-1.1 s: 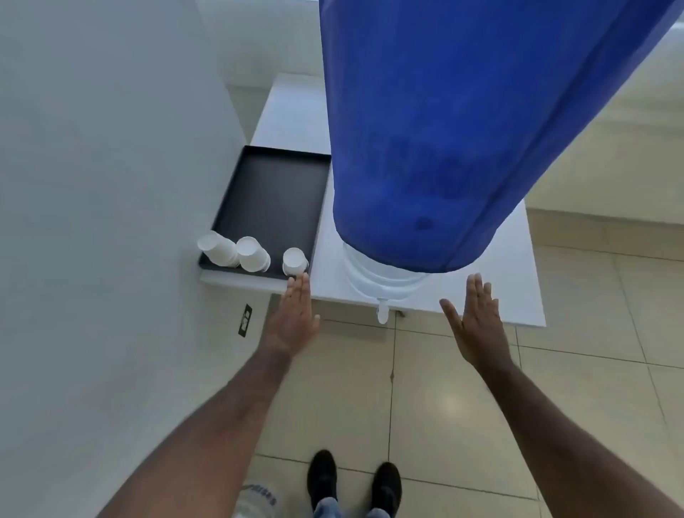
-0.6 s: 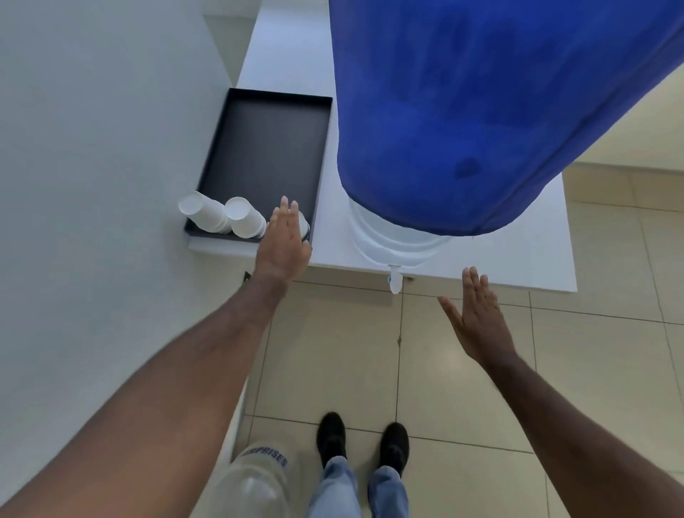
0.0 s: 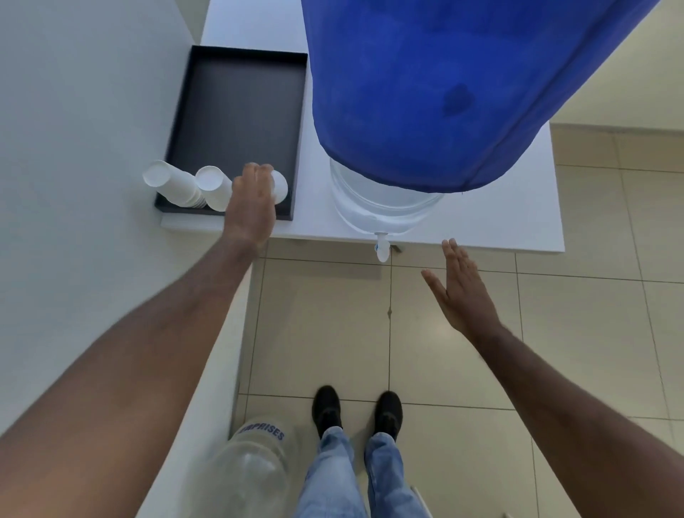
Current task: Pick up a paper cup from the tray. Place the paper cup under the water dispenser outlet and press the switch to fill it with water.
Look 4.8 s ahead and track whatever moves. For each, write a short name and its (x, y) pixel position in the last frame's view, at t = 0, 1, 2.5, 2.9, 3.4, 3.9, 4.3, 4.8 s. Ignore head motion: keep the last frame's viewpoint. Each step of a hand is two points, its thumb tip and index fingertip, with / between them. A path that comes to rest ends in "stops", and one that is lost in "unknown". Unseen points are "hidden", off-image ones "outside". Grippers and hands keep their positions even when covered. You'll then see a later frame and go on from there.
white paper cup: (276, 187) (359, 298) (376, 263) stops
left hand: (265, 191)/(265, 171) (337, 294)/(355, 289) (381, 245)/(380, 234) stops
right hand: (426, 275)/(447, 244) (349, 320)/(366, 284) (360, 272)/(379, 250) stops

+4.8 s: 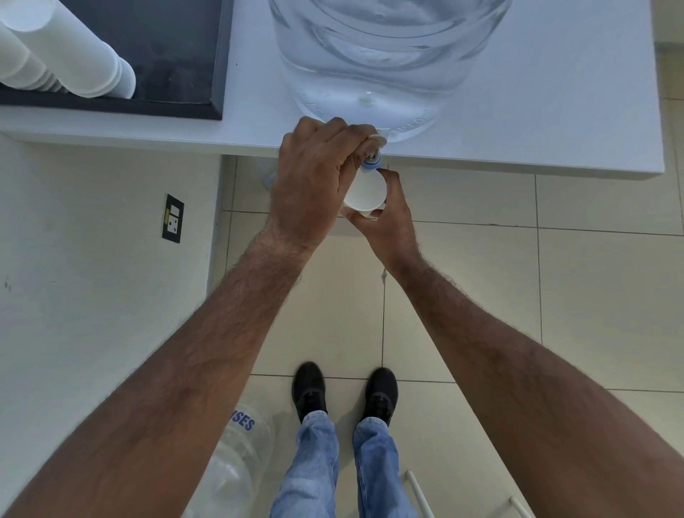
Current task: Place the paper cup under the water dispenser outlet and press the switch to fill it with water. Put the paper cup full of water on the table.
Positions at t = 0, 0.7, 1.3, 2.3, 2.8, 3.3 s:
white paper cup: (367, 191) (367, 189) (368, 193) (624, 111) (601, 80) (590, 86)
white dispenser tap lever: (375, 143) (375, 146) (372, 161) stops
left hand: (365, 145)/(369, 131) (370, 142)/(369, 129) (371, 179)/(358, 150) (364, 182)/(359, 157) (366, 181)/(358, 158) (369, 180)/(358, 155)
right hand: (342, 211)/(370, 179) (344, 210)/(372, 177) (346, 210)/(373, 178) (578, 132)/(638, 93) (562, 100)/(615, 71) (550, 113)/(606, 85)

